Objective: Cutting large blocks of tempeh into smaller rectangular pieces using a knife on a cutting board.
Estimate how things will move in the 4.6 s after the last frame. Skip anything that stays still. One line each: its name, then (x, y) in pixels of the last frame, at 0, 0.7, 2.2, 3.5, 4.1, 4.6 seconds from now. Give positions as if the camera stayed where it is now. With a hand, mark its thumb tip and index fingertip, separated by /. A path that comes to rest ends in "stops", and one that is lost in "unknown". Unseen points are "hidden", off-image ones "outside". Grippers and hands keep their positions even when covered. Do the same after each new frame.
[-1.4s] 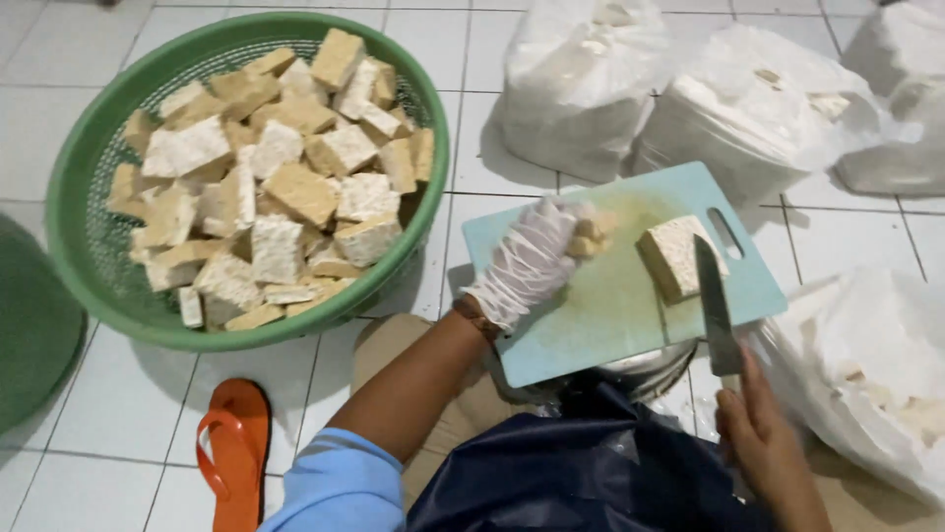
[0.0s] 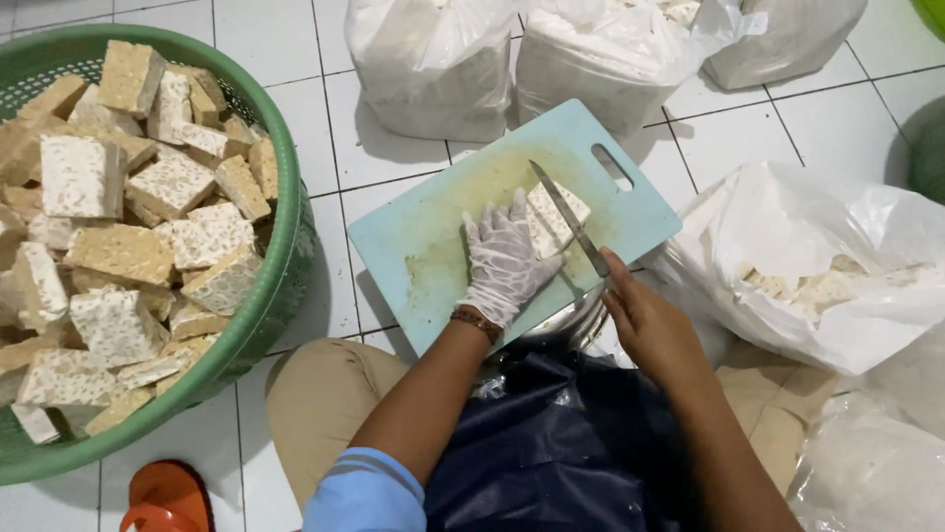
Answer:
kitchen knife: (570, 222) (551, 224) (504, 279) (636, 272) (598, 252) (586, 273)
white tempeh block: (552, 219) (540, 214) (553, 208) (577, 224) (574, 240) (579, 240)
tempeh half block: hidden hidden (500, 259) (176, 206) stops
left hand: (564, 267)/(517, 192) (550, 259)/(499, 193) (498, 284)/(505, 215) (599, 251)/(567, 160) (572, 222)/(554, 214) (588, 221)/(560, 207)
right hand: (604, 302)/(605, 249) (582, 296)/(580, 247) (534, 346)/(519, 292) (655, 353)/(660, 294) (622, 332)/(624, 280) (597, 335)/(595, 283)

